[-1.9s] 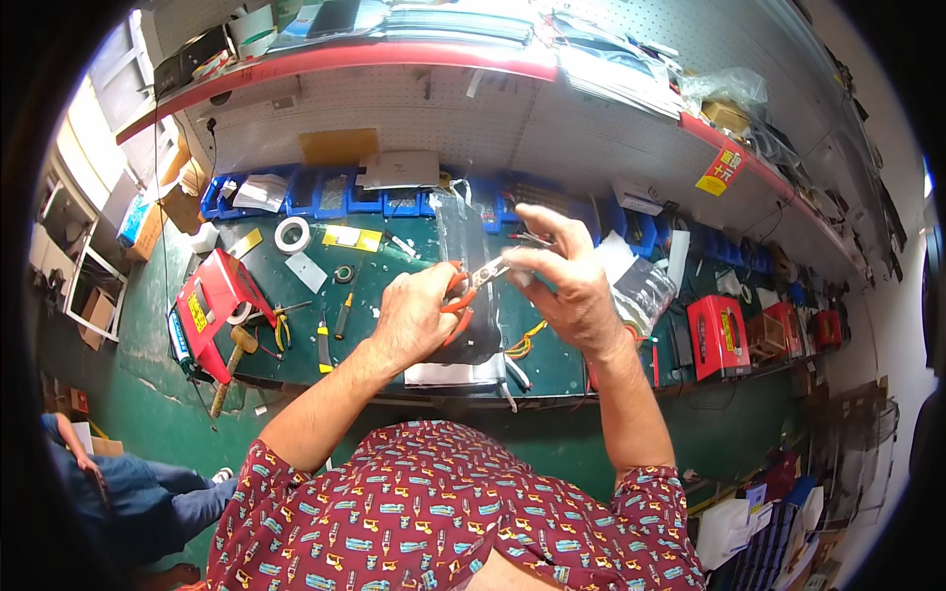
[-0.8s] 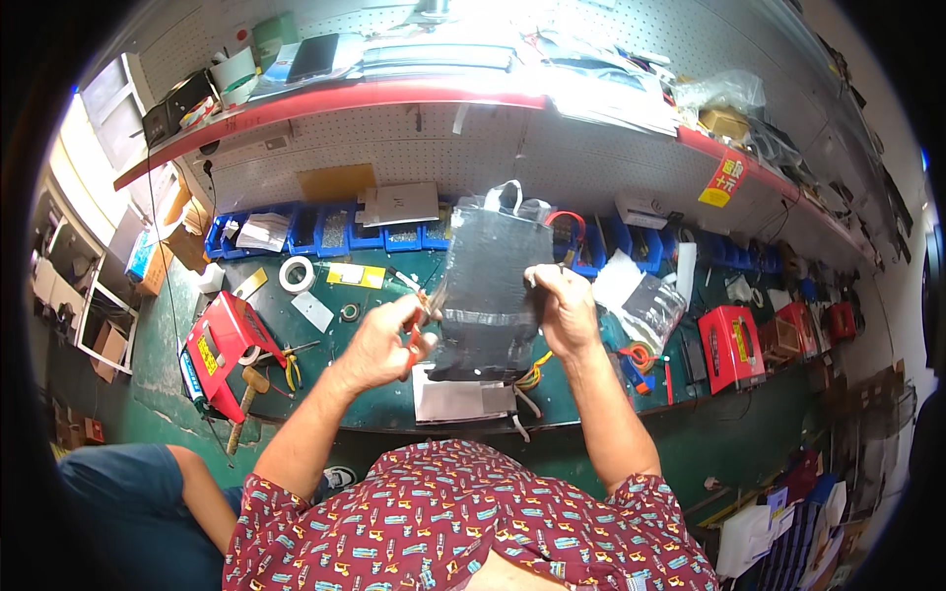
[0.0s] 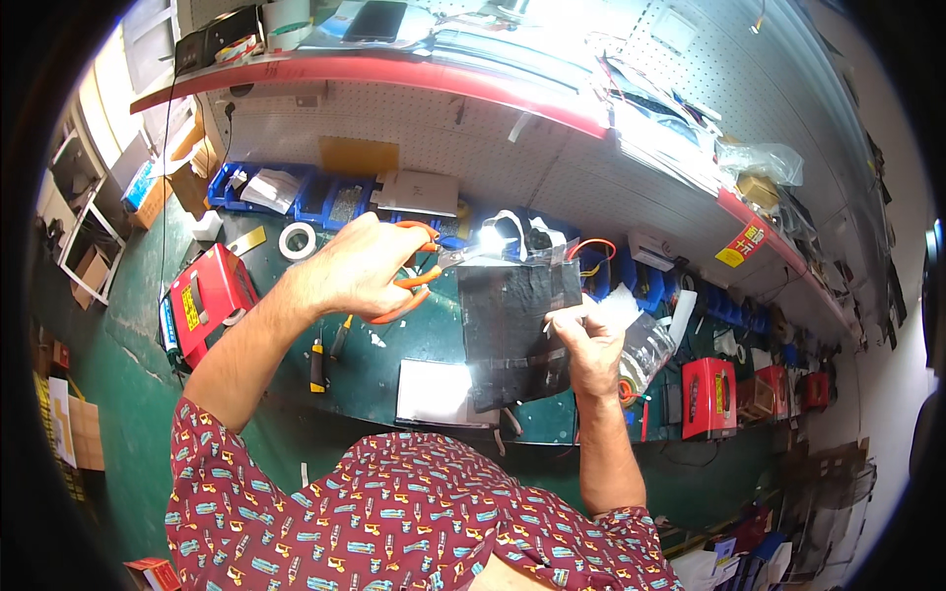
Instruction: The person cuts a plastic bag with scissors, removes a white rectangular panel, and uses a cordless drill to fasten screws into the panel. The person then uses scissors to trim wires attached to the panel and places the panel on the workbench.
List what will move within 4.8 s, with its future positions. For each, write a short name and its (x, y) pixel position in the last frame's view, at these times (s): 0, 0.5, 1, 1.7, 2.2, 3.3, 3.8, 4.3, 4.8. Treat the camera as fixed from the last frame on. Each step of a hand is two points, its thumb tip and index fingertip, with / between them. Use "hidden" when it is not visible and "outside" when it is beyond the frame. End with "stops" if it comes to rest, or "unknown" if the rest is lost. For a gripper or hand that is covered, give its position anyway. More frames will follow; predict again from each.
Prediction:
orange-handled scissors: (440, 262) (425, 272) (423, 280) (438, 301) (416, 323) (486, 351) (493, 352) (475, 341) (477, 304)
black plastic-wrapped pack with red wire: (519, 331) (506, 334) (494, 344) (509, 368) (514, 396) (537, 418) (538, 422) (543, 423) (556, 419)
left hand: (411, 291)/(421, 249) (393, 295)/(400, 274) (401, 304)/(407, 267) (407, 332)/(415, 293) (387, 343)/(390, 320) (467, 385)/(462, 340) (469, 388)/(467, 355) (443, 358)/(453, 331) (490, 342)/(481, 321)
right hand: (553, 321)/(550, 320) (540, 319)/(538, 321) (523, 329)/(522, 332) (535, 358)/(533, 358) (546, 375)/(544, 377) (563, 407)/(564, 407) (557, 416)/(559, 413) (571, 418)/(574, 415) (590, 403)/(593, 407)

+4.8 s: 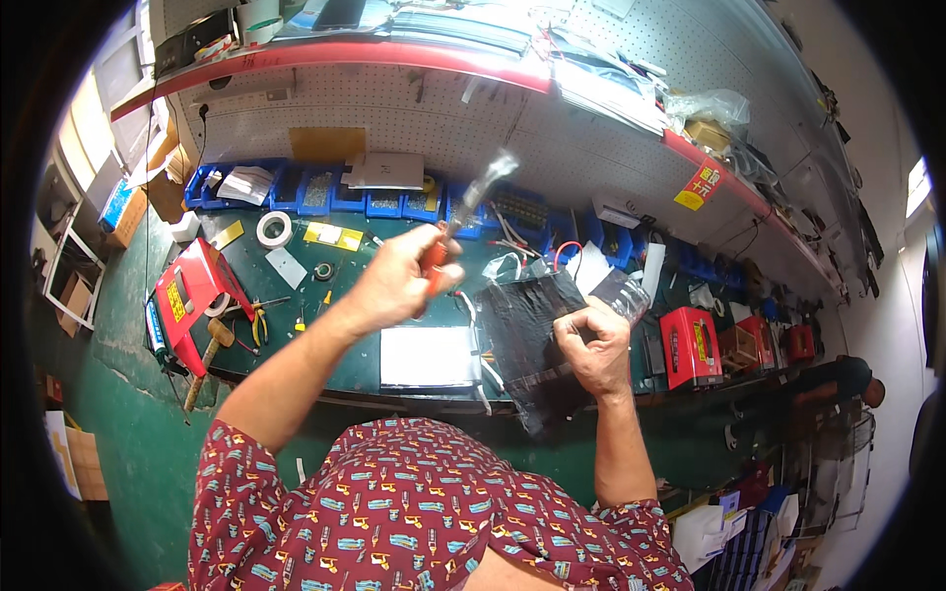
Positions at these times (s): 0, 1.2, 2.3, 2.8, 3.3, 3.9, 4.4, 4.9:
orange-handled scissors: (445, 239) (456, 298) (462, 300) (453, 267) (447, 268) (429, 289) (301, 278) (267, 241)
black plastic-wrapped pack with red wire: (532, 347) (569, 352) (550, 345) (558, 333) (527, 326) (499, 353) (335, 369) (281, 370)
crumpled clear tape scrap: hidden hidden hidden hidden hidden (608, 237) (524, 255) (472, 390)
left hand: (460, 272)/(451, 256) (432, 335)/(438, 301) (440, 328)/(447, 309) (464, 303)/(455, 282) (485, 307)/(466, 285) (450, 334)/(434, 314) (316, 326)/(322, 295) (266, 292)/(284, 260)
right hand: (564, 328)/(567, 332) (592, 340)/(597, 344) (576, 334)/(582, 334) (581, 319)/(585, 323) (618, 302)/(609, 301) (593, 247)/(579, 250) (515, 293)/(504, 273) (477, 405)/(466, 398)

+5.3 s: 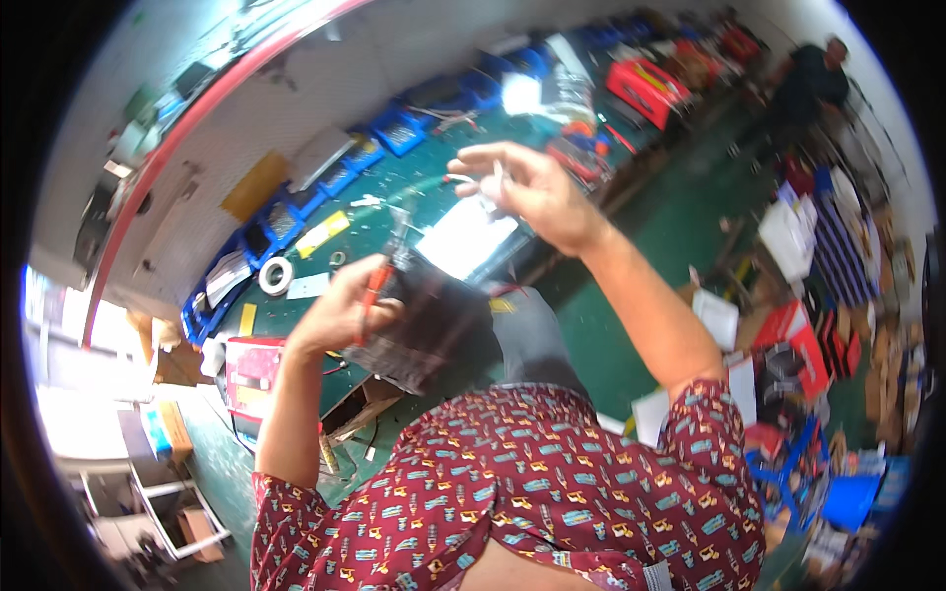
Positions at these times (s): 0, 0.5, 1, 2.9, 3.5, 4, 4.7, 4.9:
orange-handled scissors: (384, 266) (378, 293) (225, 288) (199, 291) (364, 293) (396, 283) stops
black plastic-wrapped pack with red wire: (421, 322) (438, 338) (313, 310) stops
crumpled clear tape scrap: (492, 188) (415, 197) (586, 214) (532, 294) (477, 330) (453, 326) (421, 316) (423, 315)
left hand: (396, 310)/(395, 289) (398, 336)/(398, 314) (256, 302)/(241, 281) (212, 294)/(211, 296) (372, 305)/(366, 305) (436, 301)/(432, 297) (424, 320)/(427, 312) (424, 318)/(427, 317)
right hand: (485, 183)/(463, 158) (415, 191)/(404, 194) (581, 182)/(577, 181) (531, 316)/(533, 305) (474, 327)/(481, 319) (452, 326)/(458, 324) (421, 324)/(433, 320) (422, 322)/(434, 320)

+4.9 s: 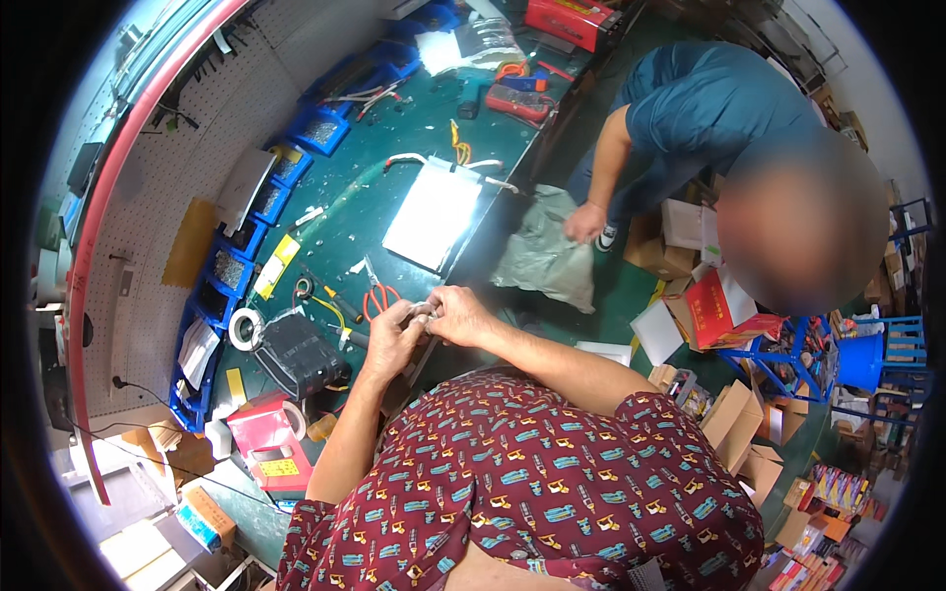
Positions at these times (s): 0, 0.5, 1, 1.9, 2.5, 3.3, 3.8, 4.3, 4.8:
crumpled clear tape scrap: (421, 315) (414, 308) (420, 318) (401, 283) (573, 282) hidden hidden hidden hidden
left hand: (425, 318)/(427, 315) (412, 314)/(411, 306) (411, 316)/(416, 307) (409, 274)/(380, 222) (393, 295)/(381, 269) (420, 255)/(387, 236) (436, 227)/(409, 226) (439, 218)/(428, 231) (398, 297)/(386, 298)
right hand: (424, 323)/(434, 315) (423, 333)/(412, 309) (431, 318)/(421, 311) (407, 262)/(384, 282) (577, 269)/(570, 274) (469, 233)/(471, 243) (467, 216)/(473, 221) (446, 187)/(453, 184) (455, 190)/(453, 181)

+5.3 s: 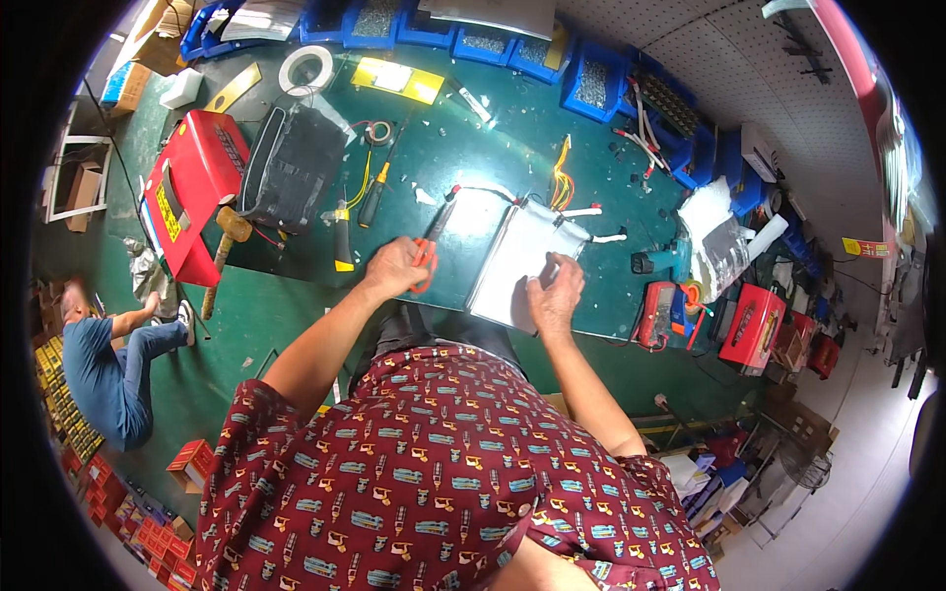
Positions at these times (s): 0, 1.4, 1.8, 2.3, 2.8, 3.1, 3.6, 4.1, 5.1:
orange-handled scissors: (430, 244) (478, 264) (475, 260) (437, 190) (439, 221) (418, 230) stops
left hand: (428, 272)/(426, 269) (483, 281)/(493, 290) (481, 279)/(488, 283) (452, 216)/(464, 216) (445, 234)/(439, 221) (495, 232)/(503, 219) (496, 219)/(494, 216) (495, 233)/(504, 225) (504, 233)/(504, 232)
right hand: (532, 282)/(556, 256) (508, 305)/(554, 256) (508, 305)/(554, 256) (505, 305)/(552, 258) (499, 299)/(547, 253) (496, 300)/(542, 253) (502, 296)/(540, 254) (503, 296)/(526, 255) (507, 294)/(529, 256)

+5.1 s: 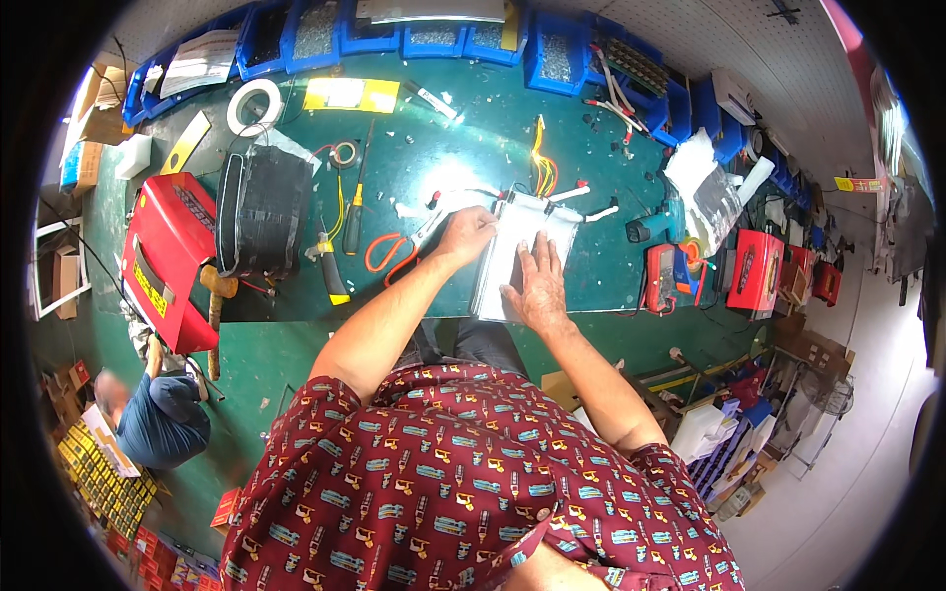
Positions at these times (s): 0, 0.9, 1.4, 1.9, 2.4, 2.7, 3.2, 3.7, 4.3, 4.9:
long clear tape strip: hidden hidden hidden (540, 234) (597, 249) stops
left hand: (494, 228)/(493, 226) (492, 214)/(483, 227) (547, 235)/(528, 230) (520, 283)/(521, 242) (511, 296)/(514, 250) (510, 299)/(512, 252) (480, 263)/(478, 231) (476, 268)/(467, 247) (510, 259)/(471, 213) (523, 268)/(481, 215)
right hand: (509, 290)/(524, 247) (498, 291)/(504, 268) (512, 268)/(518, 240) (532, 229)/(533, 233) (603, 247)/(600, 257) (622, 250)/(618, 260) (666, 267)/(662, 266) (546, 282)/(546, 275) (507, 231)/(526, 211) (520, 223)/(535, 218)

